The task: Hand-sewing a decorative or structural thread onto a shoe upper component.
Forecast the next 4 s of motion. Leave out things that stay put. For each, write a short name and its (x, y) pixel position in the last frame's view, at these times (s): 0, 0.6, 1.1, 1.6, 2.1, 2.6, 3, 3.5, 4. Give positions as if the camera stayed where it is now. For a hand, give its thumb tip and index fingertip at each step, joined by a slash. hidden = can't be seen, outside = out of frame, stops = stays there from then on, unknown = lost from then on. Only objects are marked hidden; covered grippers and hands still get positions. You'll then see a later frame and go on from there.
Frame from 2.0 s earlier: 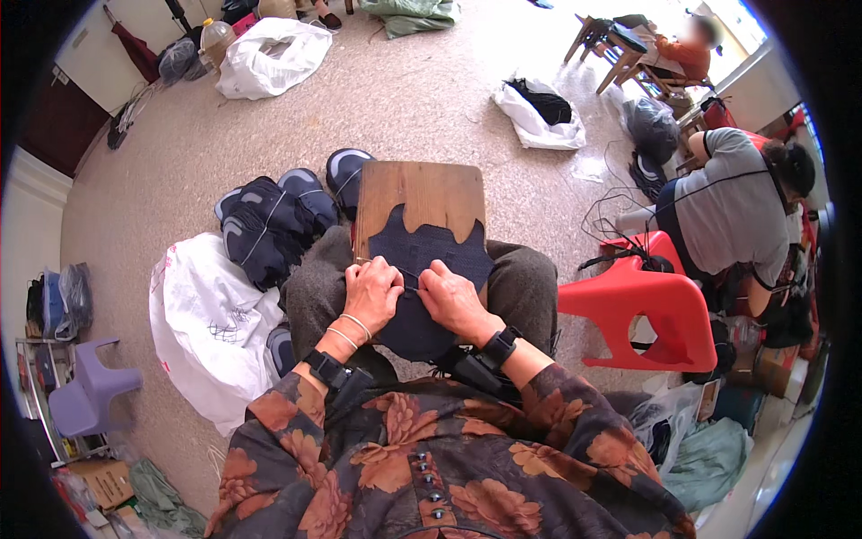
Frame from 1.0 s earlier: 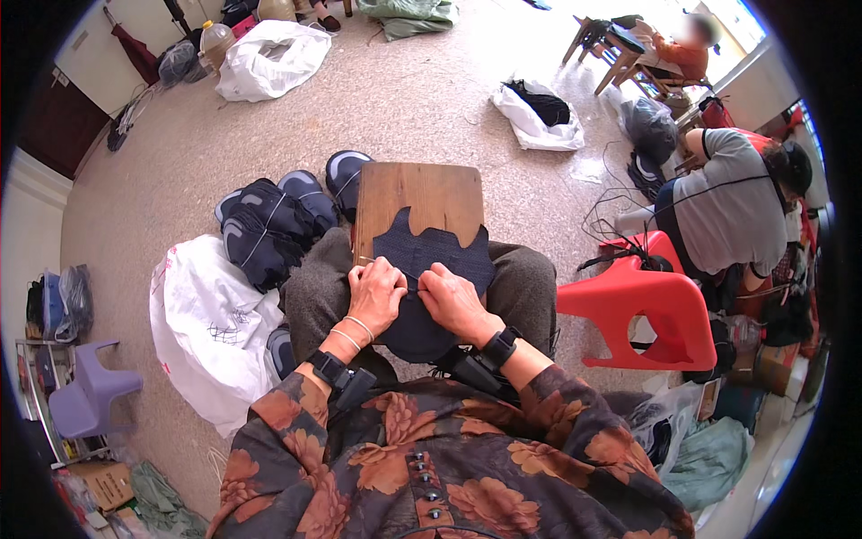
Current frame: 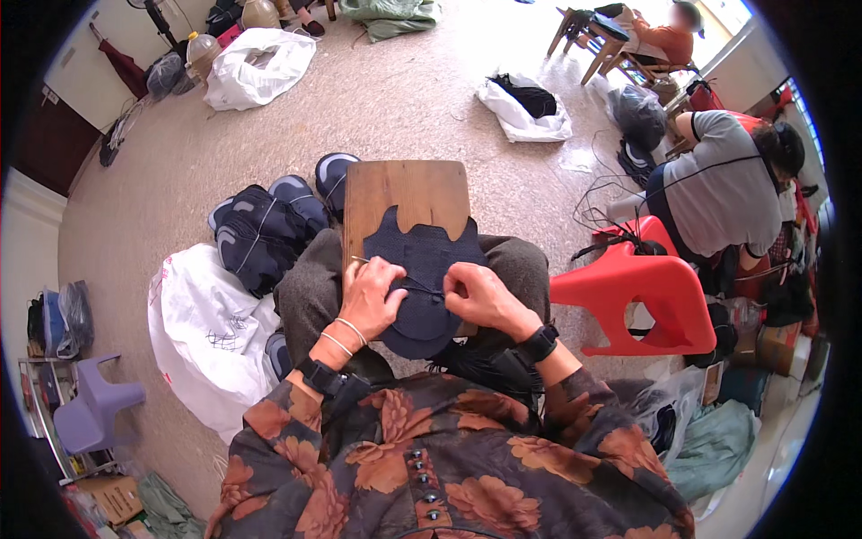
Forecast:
black cord with stiff tips: (419, 287) (407, 285) (418, 270) (413, 269) (416, 258) (415, 259) (415, 274) (413, 280) (420, 264)
left hand: (402, 295)/(402, 276) (398, 275)/(403, 277) (410, 259)/(416, 264) (414, 250)/(417, 252) (419, 251)/(416, 250) (417, 252)/(415, 251) (395, 288)/(392, 286) (391, 332)/(388, 321) (416, 281)/(414, 267)
right hand: (451, 296)/(455, 292) (422, 285)/(426, 277) (429, 274)/(425, 269) (422, 275)/(422, 275) (415, 265)/(412, 267) (414, 269)/(415, 270) (422, 264)/(423, 265) (422, 262)/(422, 268) (424, 256)/(424, 262)

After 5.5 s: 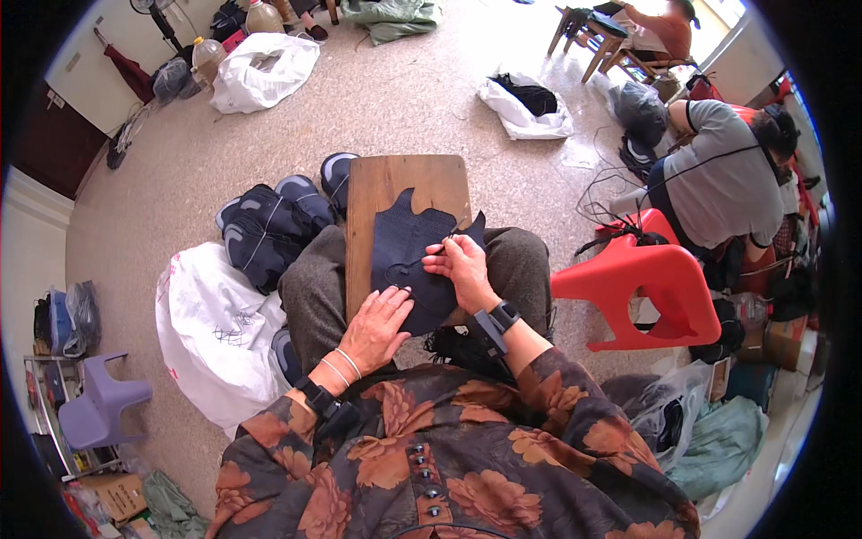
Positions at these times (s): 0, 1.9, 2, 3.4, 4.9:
black cord with stiff tips: (419, 264) (439, 245) (439, 245) (419, 245) (428, 251)
left hand: (407, 335)/(412, 304) (415, 269)/(416, 242) (417, 268)/(419, 241) (399, 275)/(397, 265) (423, 318)/(431, 301)
right hand: (447, 236)/(442, 242) (450, 211)/(447, 214) (449, 212)/(445, 214) (415, 280)/(411, 272) (433, 252)/(439, 252)

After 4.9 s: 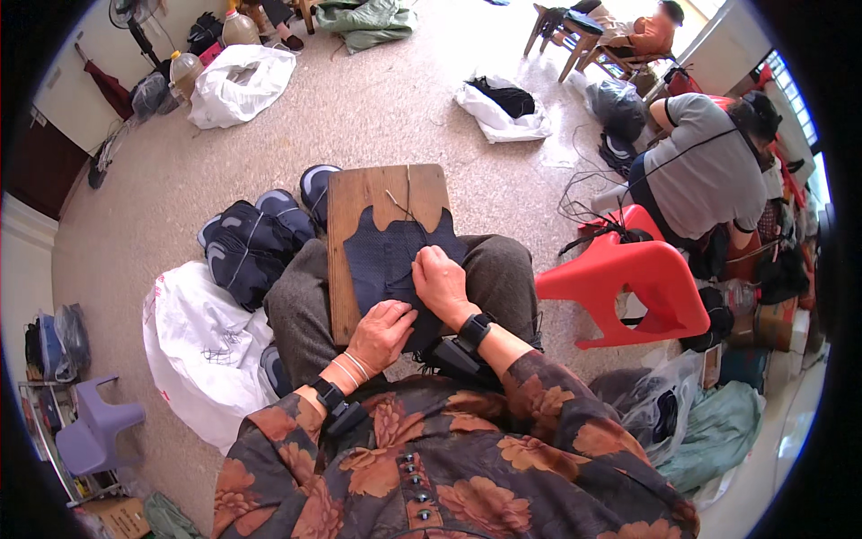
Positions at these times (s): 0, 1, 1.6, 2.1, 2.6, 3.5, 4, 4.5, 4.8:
left hand: (409, 330)/(415, 313) (403, 266)/(393, 268) (400, 268)/(394, 270) (406, 260)/(393, 256) (389, 234)/(391, 232) (391, 213)/(390, 212) (393, 214)/(392, 212) (393, 231)/(389, 229) (380, 237)/(376, 235)
right hand: (415, 263)/(421, 263) (432, 263)/(427, 262) (420, 255)/(429, 255) (416, 252)/(414, 247) (435, 227)/(424, 225) (398, 204)/(391, 205) (402, 206)/(395, 208) (401, 220)/(393, 221) (414, 220)/(410, 219)

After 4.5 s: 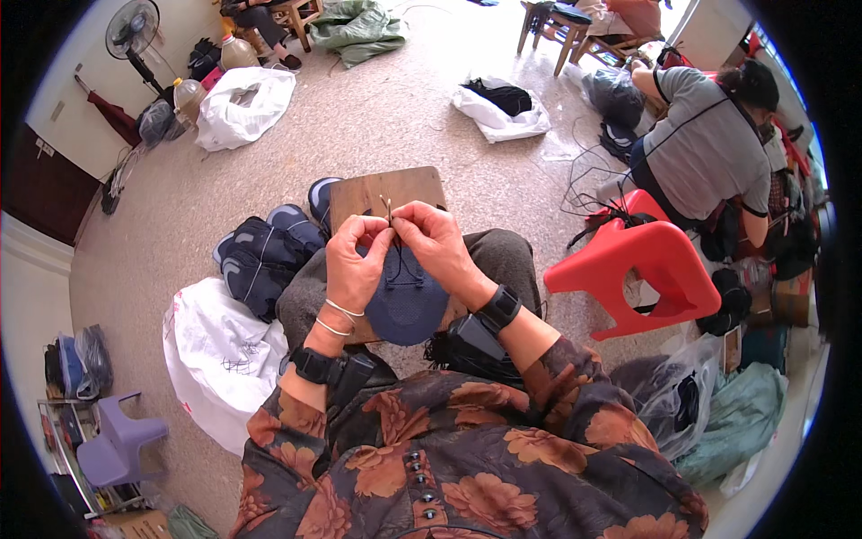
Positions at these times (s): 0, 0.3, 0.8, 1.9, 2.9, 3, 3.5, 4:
black cord with stiff tips: (400, 259) (401, 266) (406, 271) (400, 264) (416, 272) (418, 272) (410, 278) (410, 265)
left hand: (390, 230)/(386, 228) (378, 237)/(375, 236) (372, 241)/(373, 238) (389, 291)/(394, 274) (409, 285)/(410, 277) (411, 285)/(412, 278) (383, 286)/(388, 279) (393, 299)/(395, 282)
right hand: (396, 219)/(390, 221) (410, 219)/(407, 218) (429, 264)/(428, 247) (402, 289)/(405, 289) (435, 278)/(427, 269) (436, 280)/(428, 270) (429, 292)/(426, 271) (426, 243)/(431, 233)

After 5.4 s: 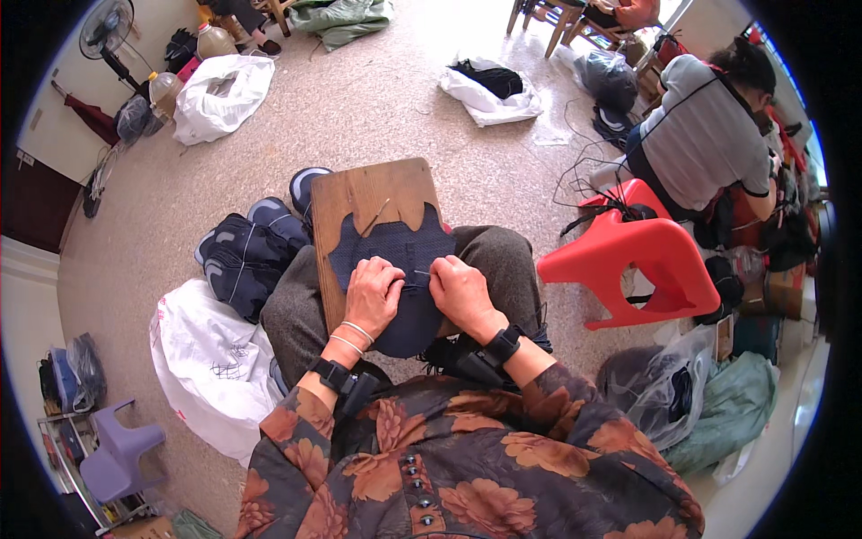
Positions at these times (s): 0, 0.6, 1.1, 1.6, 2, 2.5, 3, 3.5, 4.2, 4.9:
black cord with stiff tips: (411, 274) (413, 275) (416, 277) (414, 277) (408, 275) (405, 276) (405, 275) (374, 278) (373, 277) (369, 265)
left hand: (400, 282)/(399, 276) (408, 284)/(406, 270) (408, 284)/(406, 271) (402, 284)/(403, 270) (400, 281)/(397, 268) (403, 284)/(399, 272) (402, 278)/(398, 271) (340, 279)/(338, 275) (348, 263)/(351, 265) (362, 232)/(355, 234)
right hand: (434, 275)/(437, 273) (432, 271)/(432, 269) (431, 272)/(433, 271) (431, 275)/(432, 274) (420, 275)/(423, 272) (420, 273)/(423, 270) (419, 267)/(419, 267) (428, 261)/(422, 260) (408, 262)/(399, 252) (412, 267)/(403, 259)

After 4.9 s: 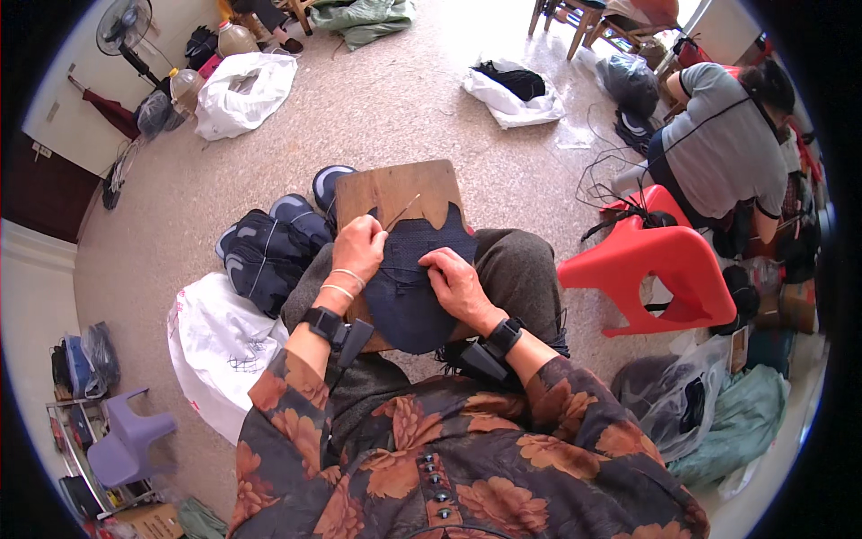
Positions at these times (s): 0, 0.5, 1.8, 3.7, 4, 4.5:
black cord with stiff tips: (391, 265) (387, 266) (409, 275) stops
left hand: (384, 232)/(377, 234) (363, 240)/(369, 229) (370, 281)/(373, 275) (384, 276)/(380, 276) (391, 277)/(387, 277) (397, 277)/(392, 276)
right hand: (434, 268)/(425, 260) (416, 267)/(416, 259) (431, 255)/(428, 253) (417, 276)/(416, 268) (413, 274)/(417, 267) (423, 274)/(421, 269)

